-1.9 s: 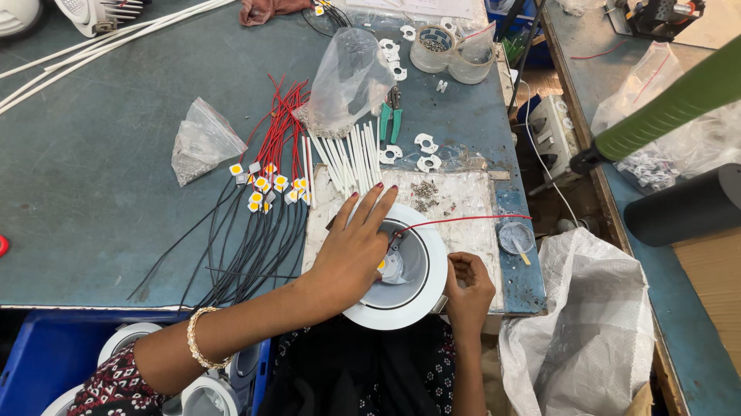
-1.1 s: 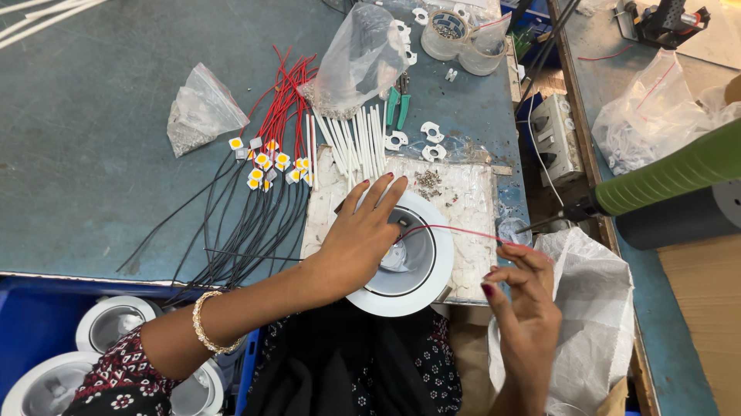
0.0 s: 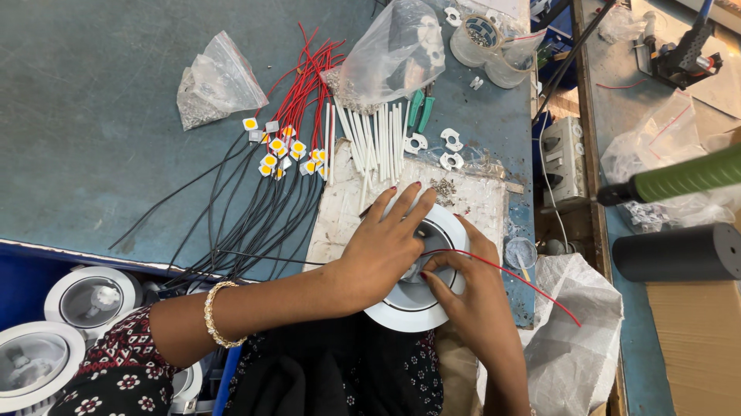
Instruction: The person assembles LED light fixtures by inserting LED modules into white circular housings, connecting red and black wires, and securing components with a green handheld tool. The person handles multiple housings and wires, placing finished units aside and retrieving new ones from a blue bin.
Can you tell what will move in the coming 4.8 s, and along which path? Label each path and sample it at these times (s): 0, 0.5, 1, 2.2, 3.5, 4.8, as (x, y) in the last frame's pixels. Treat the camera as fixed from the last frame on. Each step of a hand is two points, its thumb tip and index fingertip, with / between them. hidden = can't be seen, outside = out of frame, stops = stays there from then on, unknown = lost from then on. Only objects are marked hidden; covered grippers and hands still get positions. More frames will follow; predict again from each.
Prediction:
green electric screwdriver: (683, 179) (683, 179) (683, 179) (683, 179) (671, 307) (636, 279)
right hand: (424, 279)/(430, 265) (416, 271)/(424, 250) (415, 273)/(421, 255) (679, 323)/(654, 274) outside/(637, 303) (708, 386)/(564, 253)

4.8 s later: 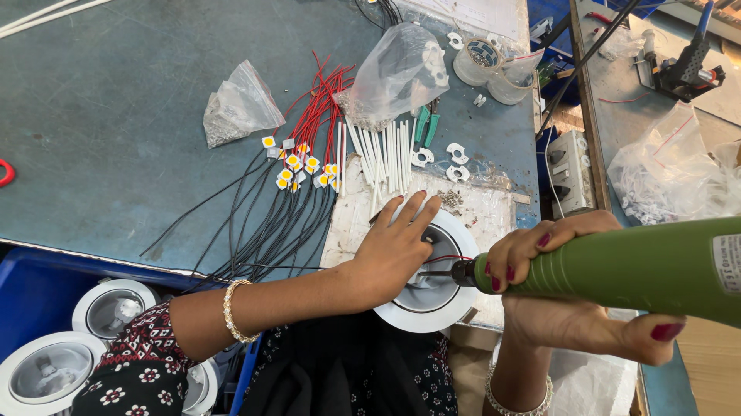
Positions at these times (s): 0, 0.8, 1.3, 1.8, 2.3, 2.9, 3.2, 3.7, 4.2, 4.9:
green electric screwdriver: (619, 268) (605, 264) (606, 257) (606, 251) (665, 284) outside outside outside outside outside
left hand: (401, 262)/(408, 256) (409, 259)/(410, 256) (409, 261)/(411, 256) (408, 262)/(412, 256) (408, 264)/(421, 254) (397, 265)/(418, 255) (400, 269)/(420, 257) outside (474, 238)/(471, 216) (466, 221)/(465, 214)
right hand: (666, 343)/(552, 246) (642, 344)/(529, 243) (659, 346)/(539, 240) (642, 331)/(531, 241) outside/(652, 288) outside outside outside outside outside

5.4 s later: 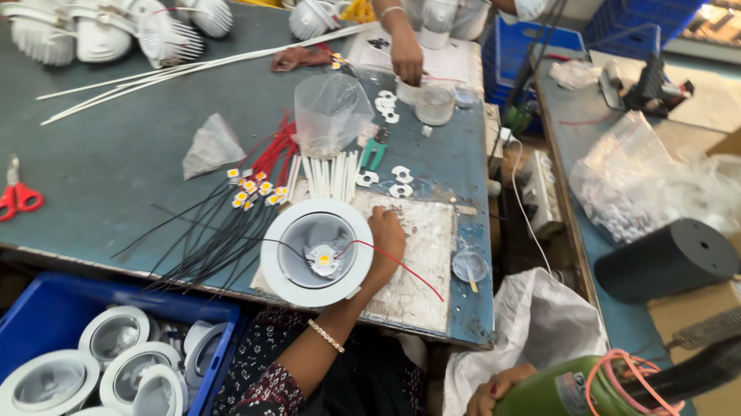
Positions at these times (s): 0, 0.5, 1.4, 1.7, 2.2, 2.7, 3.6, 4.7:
green electric screwdriver: (562, 393) (580, 375) (573, 404) (512, 353) (467, 326) (448, 324) (438, 336) (383, 157)
left hand: (392, 222)/(392, 223) (426, 304)/(423, 303) (361, 363)/(371, 357) (330, 369)/(347, 360) (311, 363)/(328, 349) (305, 361)/(320, 345) (296, 367)/(314, 348) (302, 252)/(338, 209)
right hand: (549, 414)/(490, 379) (558, 397)/(506, 379) outside/(535, 381) (560, 348)/(536, 347) (505, 316)/(471, 310) (485, 311)/(452, 307) (476, 341)/(447, 314) (383, 191)/(357, 166)

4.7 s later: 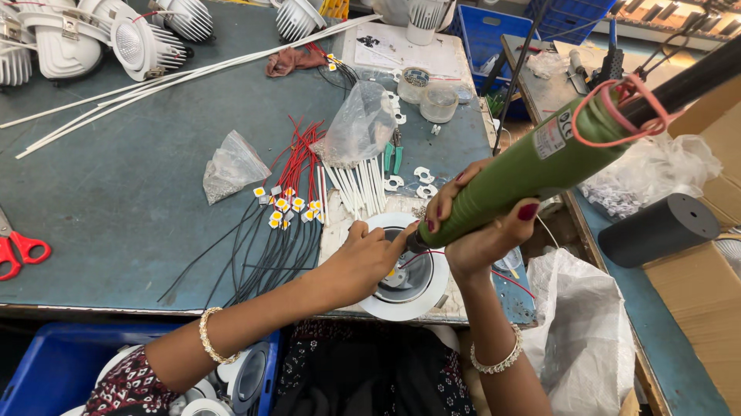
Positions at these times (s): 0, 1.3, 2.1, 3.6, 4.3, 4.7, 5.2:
green electric screwdriver: (515, 173) (478, 181) (438, 187) (440, 169) (533, 179) (521, 179) (498, 207)
left hand: (372, 267)/(411, 220) (371, 281)/(360, 280) (376, 277)/(366, 276) (372, 234)/(364, 237) (379, 238)/(368, 235) stops
right hand: (539, 209)/(466, 182) (484, 225)/(429, 199) (442, 228)/(395, 201) (442, 223)/(395, 201) (534, 211)/(462, 198) (523, 226)/(460, 206) (492, 250)/(433, 231)

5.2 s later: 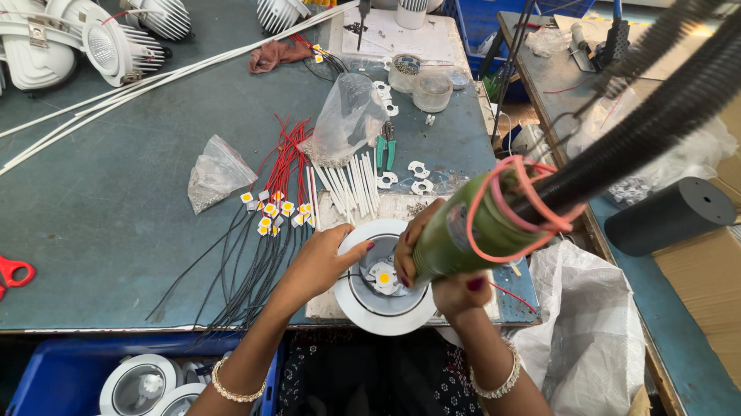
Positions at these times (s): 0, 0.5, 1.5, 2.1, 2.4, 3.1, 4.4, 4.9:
white circular light housing: (387, 276) (389, 271) (393, 267) (392, 270) (394, 268) (397, 268) (393, 262) (391, 262)
green electric screwdriver: (469, 231) (682, 204) (638, 167) stops
left hand: (370, 246)/(357, 247) (376, 247)/(379, 227) (363, 254)/(366, 229) (351, 247)/(364, 236) (350, 248)/(360, 235) (368, 244)/(373, 239) (356, 238)/(357, 232) (354, 232)/(349, 229)
right hand: (478, 264)/(418, 240) (706, 203)/(564, 208) (440, 198)/(428, 189) (391, 267)/(401, 269) (390, 259)/(400, 266) (379, 251)/(390, 259) (404, 244)/(398, 251) (381, 259)/(388, 260)

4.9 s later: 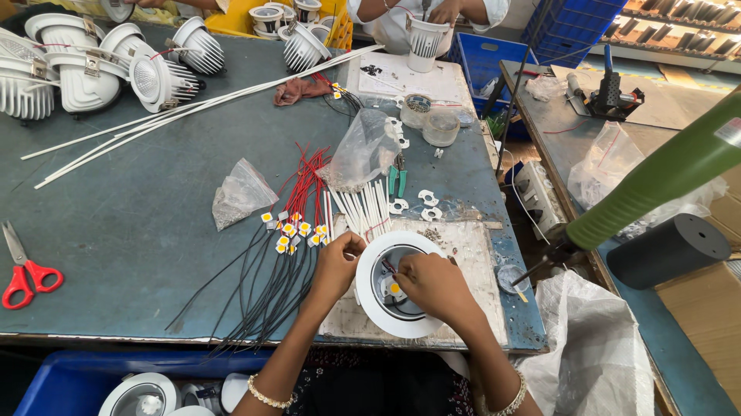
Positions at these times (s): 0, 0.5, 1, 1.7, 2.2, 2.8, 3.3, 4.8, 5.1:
short white sleeve tube: hidden hidden hidden hidden hidden (390, 206) (483, 202) (480, 155) (471, 161)
left hand: (371, 253)/(365, 250) (372, 261)/(378, 253) (369, 256)/(372, 253) (342, 187)/(337, 185) (367, 213)/(351, 206) (379, 188)/(377, 185) (393, 250)/(401, 250) (427, 207)/(429, 201) (422, 209)/(423, 204)
right hand: (397, 279)/(403, 280) (397, 273)/(404, 278) (390, 269)/(397, 272) (419, 248)/(422, 235) (426, 255)/(430, 247) (396, 251)/(386, 239) (451, 240)/(447, 233) (440, 185)/(441, 184) (434, 191)/(433, 188)

